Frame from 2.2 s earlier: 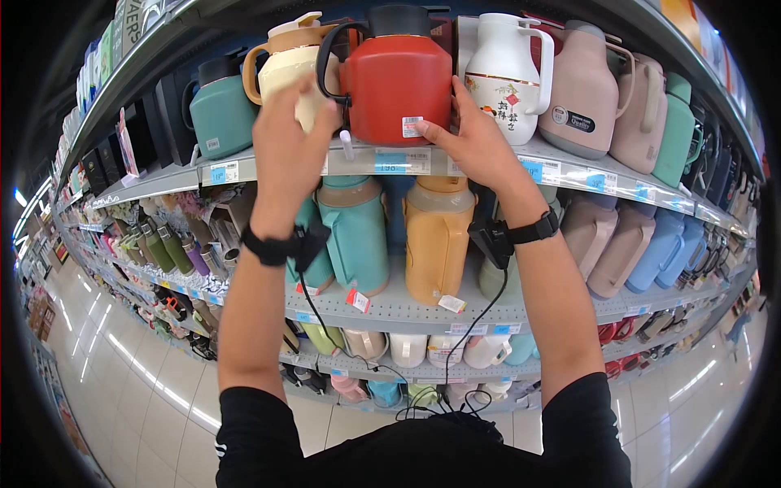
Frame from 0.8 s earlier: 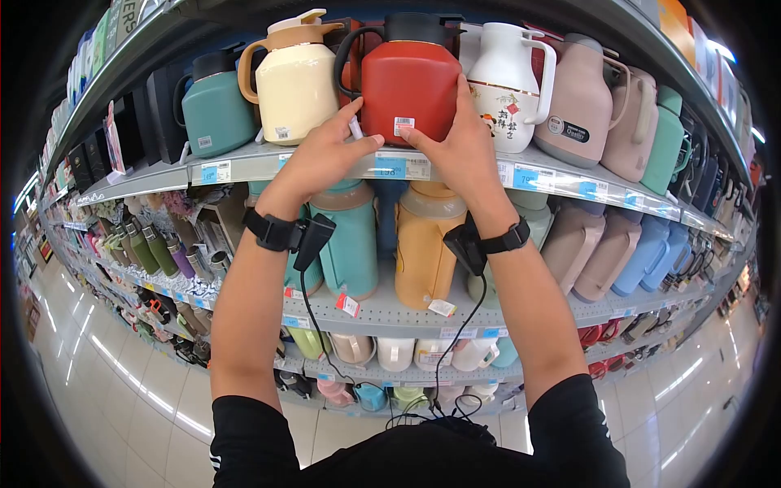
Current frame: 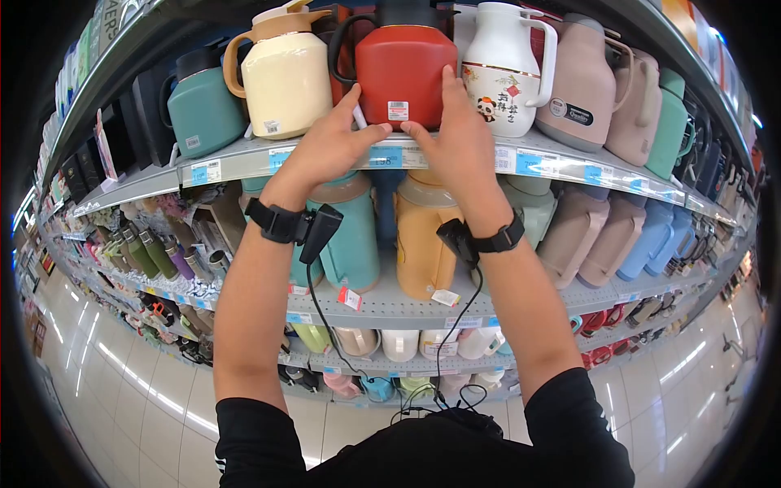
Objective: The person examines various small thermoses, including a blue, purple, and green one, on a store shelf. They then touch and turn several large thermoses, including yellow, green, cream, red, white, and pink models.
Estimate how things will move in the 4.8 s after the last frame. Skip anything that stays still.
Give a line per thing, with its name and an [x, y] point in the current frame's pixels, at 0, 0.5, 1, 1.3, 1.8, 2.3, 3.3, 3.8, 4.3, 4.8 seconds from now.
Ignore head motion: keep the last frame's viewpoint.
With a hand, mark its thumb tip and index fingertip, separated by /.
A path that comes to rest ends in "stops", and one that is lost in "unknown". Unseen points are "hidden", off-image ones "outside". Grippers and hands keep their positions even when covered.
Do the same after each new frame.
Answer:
left hand: [387, 128]/[364, 84] [244, 137]/[233, 117] [269, 129]/[254, 105] [272, 129]/[261, 106] [245, 154]/[259, 152] [514, 117]/[512, 107] [528, 73]/[510, 73] [480, 57]/[469, 69] [506, 63]/[491, 71] [508, 132]/[504, 86]
right hand: [408, 125]/[454, 70] [322, 137]/[325, 105] [270, 118]/[314, 78] [277, 127]/[312, 90] [434, 206]/[435, 202] [575, 241]/[567, 235] [601, 246]/[591, 238] [592, 236]/[583, 227] [582, 184]/[578, 169] [524, 98]/[540, 74]

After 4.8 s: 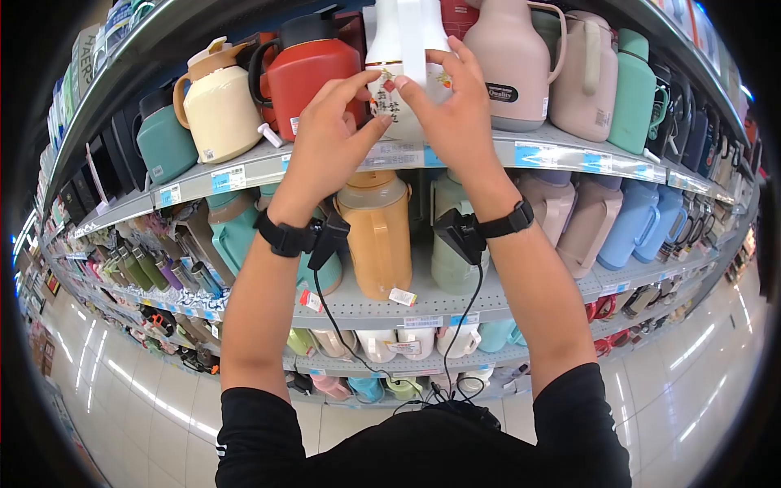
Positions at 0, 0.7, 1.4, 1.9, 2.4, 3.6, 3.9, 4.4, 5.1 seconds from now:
white thermos jug with cartoon print: [408, 71] [417, 68] [410, 59] [417, 68] [415, 66] [438, 59] stops
left hand: [390, 125]/[383, 80] [391, 200]/[389, 145] [392, 132]/[371, 93] [378, 70]/[360, 64] [358, 70]/[350, 70] [423, 148]/[415, 131] [420, 156]/[415, 131] [417, 165]/[418, 132] [407, 173]/[413, 133]
right hand: [405, 86]/[427, 56] [459, 61]/[451, 44] [397, 109]/[403, 80] [443, 138]/[452, 104] [427, 152]/[430, 109] [540, 155]/[543, 145] [542, 173]/[551, 144] [541, 180]/[553, 142] [542, 182]/[555, 145]

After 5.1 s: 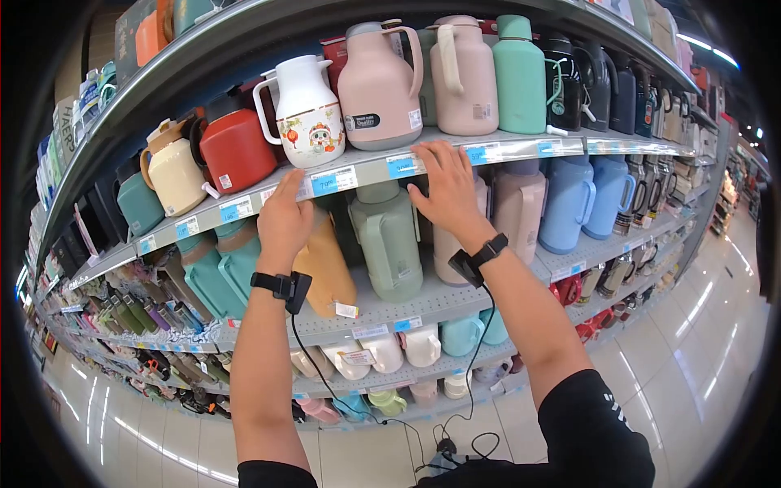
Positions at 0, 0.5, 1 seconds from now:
left hand: [300, 203]/[300, 171] [314, 160]/[312, 144] [418, 63]/[410, 65]

